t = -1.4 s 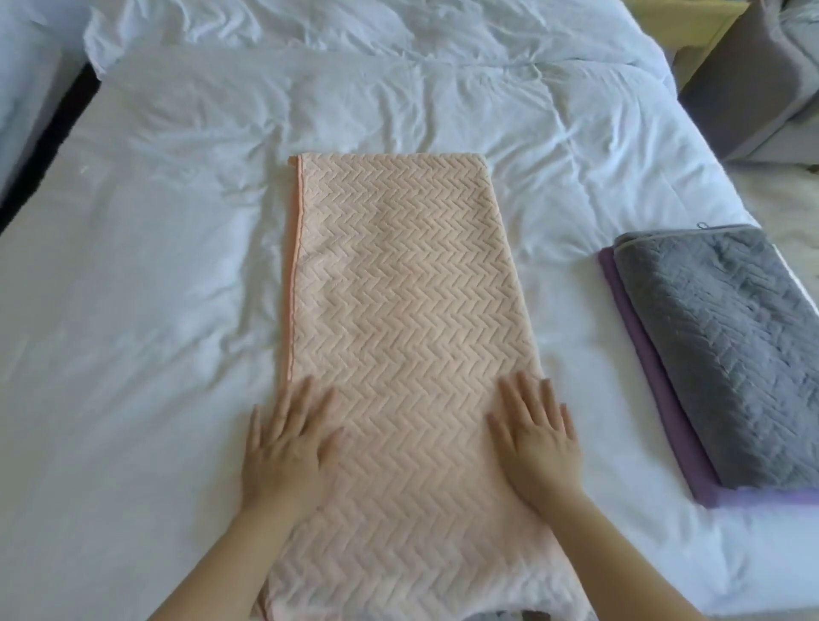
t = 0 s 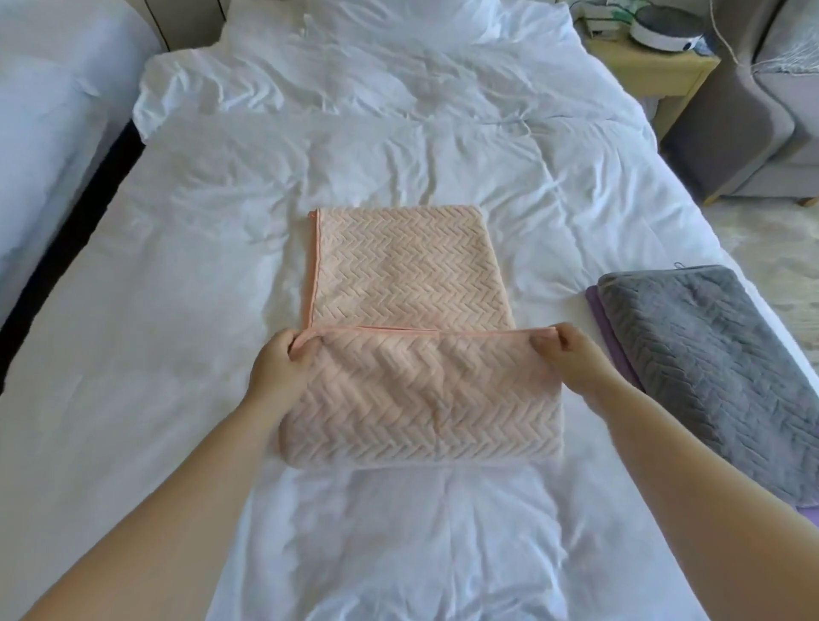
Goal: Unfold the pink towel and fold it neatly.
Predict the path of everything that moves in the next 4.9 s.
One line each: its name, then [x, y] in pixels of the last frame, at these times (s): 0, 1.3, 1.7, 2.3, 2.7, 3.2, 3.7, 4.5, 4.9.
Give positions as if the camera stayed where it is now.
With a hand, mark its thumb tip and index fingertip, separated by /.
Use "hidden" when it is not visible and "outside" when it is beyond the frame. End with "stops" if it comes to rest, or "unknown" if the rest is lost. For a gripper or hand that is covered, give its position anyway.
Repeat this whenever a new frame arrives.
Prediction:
pink herringbone towel: [416, 352] [412, 334] [430, 438] [449, 449] [425, 375] [422, 365] [422, 365] [422, 365] [423, 374]
left hand: [314, 338]/[310, 346] [315, 440]/[333, 389] [308, 524]/[315, 469] [293, 380]/[295, 376] [324, 312]/[323, 339] [364, 318]/[353, 295] [400, 369]/[386, 330] [385, 352]/[356, 315] [350, 349]/[316, 324]
right hand: [536, 332]/[538, 336] [521, 421]/[510, 380] [570, 517]/[553, 482] [596, 388]/[597, 393] [511, 319]/[514, 335] [489, 315]/[502, 289] [449, 363]/[463, 326] [474, 340]/[486, 308] [495, 337]/[518, 310]

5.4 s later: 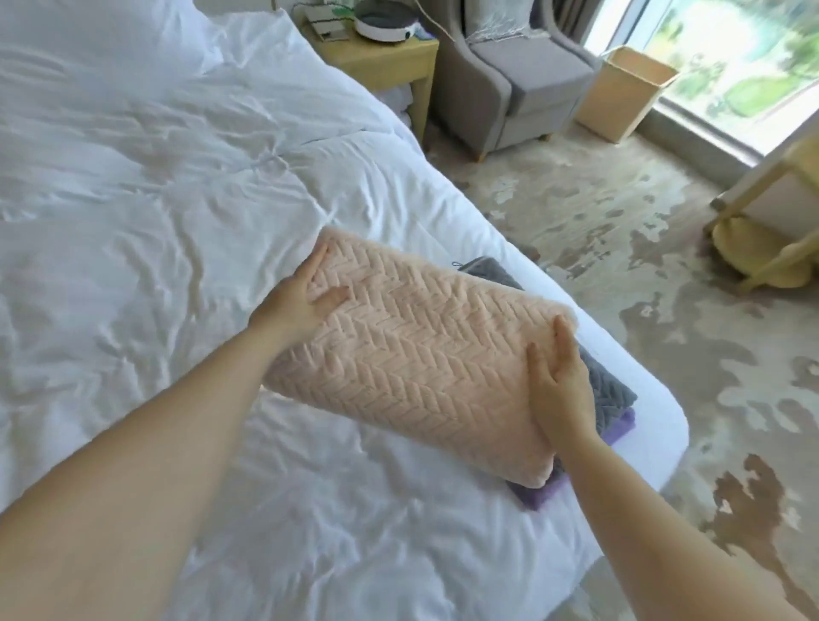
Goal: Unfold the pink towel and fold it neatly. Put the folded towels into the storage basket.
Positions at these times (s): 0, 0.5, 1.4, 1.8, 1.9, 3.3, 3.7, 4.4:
pink herringbone towel: [422, 352] [535, 350] [526, 347] [526, 347] [526, 347] [625, 363] outside outside
gray herringbone towel: [599, 384] hidden hidden hidden hidden [561, 452] [783, 479] outside
purple towel: [544, 489] [544, 489] [544, 489] [544, 489] [544, 489] [614, 501] outside outside
left hand: [350, 282]/[325, 232] [499, 268]/[505, 233] [526, 347]/[544, 319] [508, 310]/[509, 263] [495, 293]/[488, 245] [568, 275]/[522, 304] outside/[709, 305] outside
right hand: [533, 341]/[560, 314] [631, 381]/[669, 377] [545, 363]/[578, 346] [575, 374]/[635, 380] [587, 382]/[648, 402] [796, 394]/[742, 434] outside outside

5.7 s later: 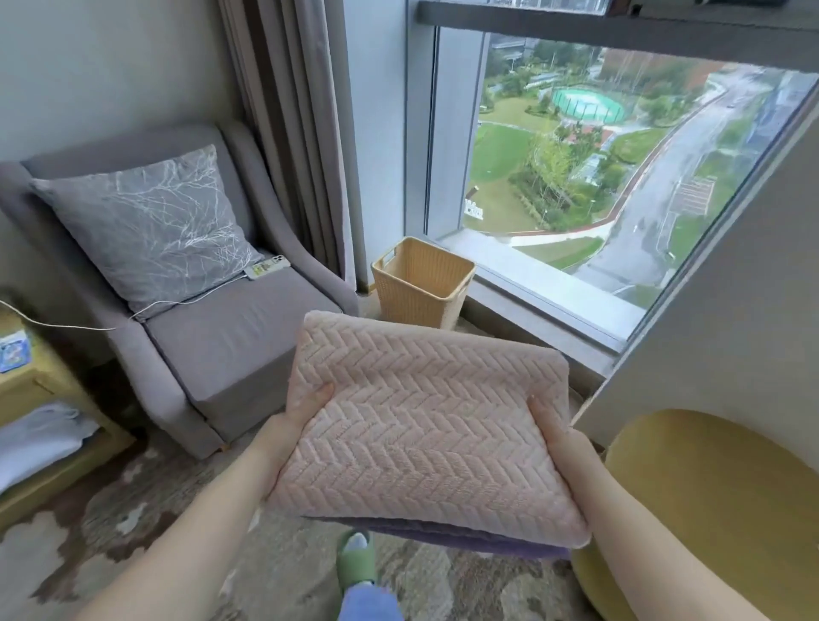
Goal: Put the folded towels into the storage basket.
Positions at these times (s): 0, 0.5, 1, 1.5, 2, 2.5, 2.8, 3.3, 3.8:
pink herringbone towel: [429, 426] [404, 238] [438, 178] [443, 172] [433, 224] [423, 262] [423, 269] [423, 289] [421, 296]
gray herringbone towel: [416, 526] [392, 285] [432, 209] [431, 197] hidden hidden hidden hidden hidden
purple towel: [454, 539] [408, 283] [442, 206] [438, 197] [426, 246] [422, 285] [416, 292] hidden hidden
left hand: [331, 383]/[331, 405] [353, 204]/[352, 227] [399, 153]/[395, 182] [415, 143]/[410, 167] [413, 205]/[412, 222] [405, 241]/[398, 253] [407, 247]/[397, 265] [409, 270]/[392, 282] [409, 279]/[394, 281]
right hand: [530, 386]/[528, 420] [471, 227]/[481, 235] [487, 168]/[494, 178] [487, 175]/[493, 185] [466, 224]/[464, 237] [456, 257]/[462, 276] [451, 269]/[457, 285] [450, 290]/[455, 309] [445, 298]/[457, 310]

